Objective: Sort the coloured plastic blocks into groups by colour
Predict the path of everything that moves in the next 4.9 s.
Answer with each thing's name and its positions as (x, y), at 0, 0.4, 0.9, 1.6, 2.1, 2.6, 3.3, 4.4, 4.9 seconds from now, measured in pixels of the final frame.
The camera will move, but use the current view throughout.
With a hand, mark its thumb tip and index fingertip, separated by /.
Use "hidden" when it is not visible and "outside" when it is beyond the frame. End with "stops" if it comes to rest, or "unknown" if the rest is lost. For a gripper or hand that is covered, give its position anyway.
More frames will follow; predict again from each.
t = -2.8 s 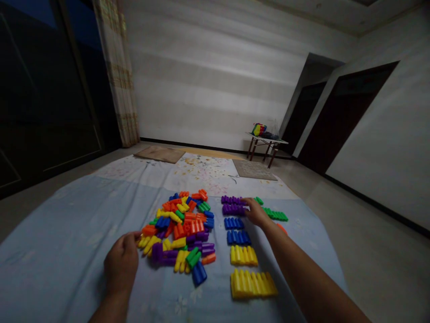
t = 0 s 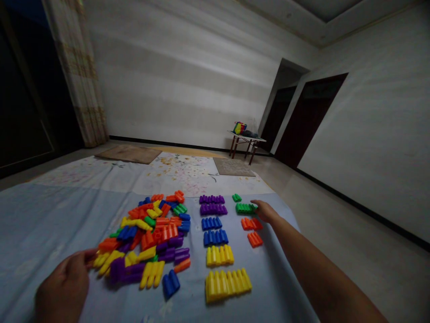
wide orange block: (166, 233) (166, 233) (166, 233) (166, 233) (166, 233) (159, 244) (203, 229) (248, 233) (255, 234)
right hand: (258, 211)/(250, 202) (222, 219)/(214, 213) (178, 238)/(176, 222) (181, 214)/(180, 208) (167, 221)/(169, 217) (151, 269)/(153, 239) (205, 229)/(206, 224) (248, 242)/(250, 226) unknown

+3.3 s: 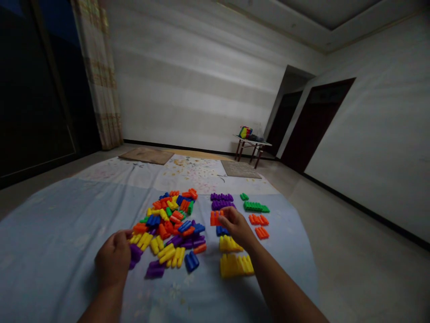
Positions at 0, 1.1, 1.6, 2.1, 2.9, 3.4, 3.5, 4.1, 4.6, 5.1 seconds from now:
wide orange block: (217, 218) (257, 226) (263, 228) (269, 231) stops
blue block: (185, 226) (185, 226) (185, 226) (185, 226) (191, 232) (189, 243) (188, 243) (186, 246) (213, 226) (219, 213)
right hand: (219, 217)/(219, 214) (255, 233)/(257, 220) unknown

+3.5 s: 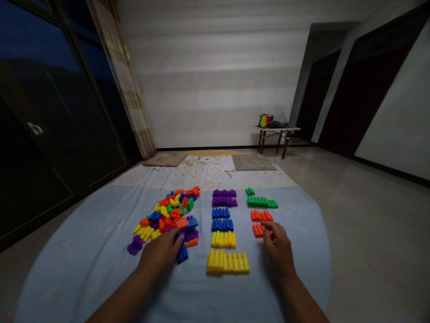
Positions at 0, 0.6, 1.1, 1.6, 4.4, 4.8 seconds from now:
blue block: (179, 238) (178, 240) (201, 222) (215, 209) hidden hidden
left hand: (182, 235)/(180, 236) (182, 239)/(182, 234) (202, 227)/(205, 218) (216, 212)/(216, 208) (187, 224)/(191, 217) (175, 216)/(177, 213)
right hand: (267, 231)/(261, 225) (266, 235)/(259, 229) (263, 235)/(257, 232) (262, 233)/(257, 232) (195, 218)/(196, 212) (197, 224)/(198, 215)

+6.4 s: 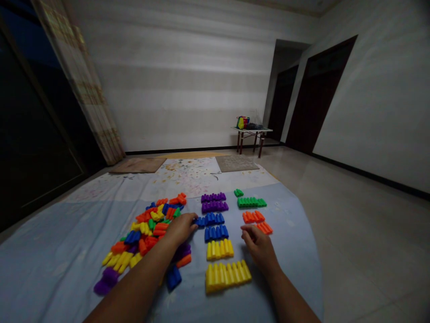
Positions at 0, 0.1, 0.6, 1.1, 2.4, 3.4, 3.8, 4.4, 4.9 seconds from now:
orange three-prong block: hidden hidden hidden (163, 246) (190, 247) (231, 226) (254, 224) (255, 228) (255, 228)
left hand: (196, 226)/(199, 221) (197, 226)/(200, 220) (201, 225)/(204, 218) (162, 225)/(165, 224) (187, 255)/(188, 236) (230, 232)/(231, 221) (254, 231)/(253, 218) (238, 222)/(236, 213) (179, 257)/(178, 257)
right hand: (244, 232)/(240, 230) (244, 233)/(240, 231) (244, 233)/(240, 231) (243, 235)/(240, 232) (254, 246)/(249, 242) (257, 259)/(255, 263) (256, 259)/(255, 262) (257, 259)/(255, 263) (258, 262)/(256, 266)

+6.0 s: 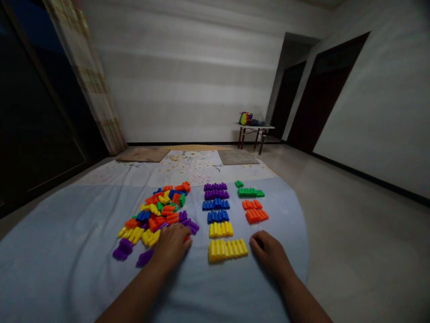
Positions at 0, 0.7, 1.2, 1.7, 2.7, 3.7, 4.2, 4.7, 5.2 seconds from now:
narrow orange block: (188, 238) (236, 206) (259, 206) (256, 207) hidden hidden hidden hidden hidden
small orange block: hidden hidden hidden hidden hidden (163, 212) (208, 197) (246, 196) (247, 200)
left hand: (191, 240)/(193, 238) (238, 211)/(236, 199) (262, 213)/(261, 203) (261, 214)/(259, 202) (164, 212)/(171, 205) (165, 218)/(170, 208) (209, 203)/(206, 193) (245, 202)/(244, 192) (248, 205)/(247, 197)

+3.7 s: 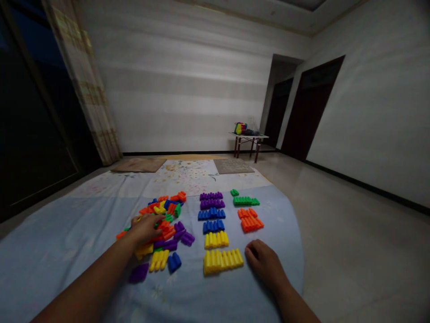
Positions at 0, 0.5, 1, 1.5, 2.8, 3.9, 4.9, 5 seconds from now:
small orange block: (159, 223) (204, 206) (242, 205) (243, 209) stops
green three-prong block: hidden (165, 219) (165, 219) (165, 219) hidden (187, 217) (193, 201) (205, 196)
left hand: (161, 229)/(166, 218) (205, 212)/(203, 202) (242, 211)/(240, 201) (245, 213)/(243, 206) (178, 208)/(177, 205) (183, 220)/(184, 214) (195, 203)/(193, 198) (207, 200)/(204, 194)
right hand: (250, 249)/(248, 255) (250, 249)/(248, 253) (250, 249)/(248, 252) (249, 248)/(247, 252) (248, 250)/(249, 256) (249, 249)/(250, 256) (255, 230)/(255, 239) (260, 217)/(258, 225)

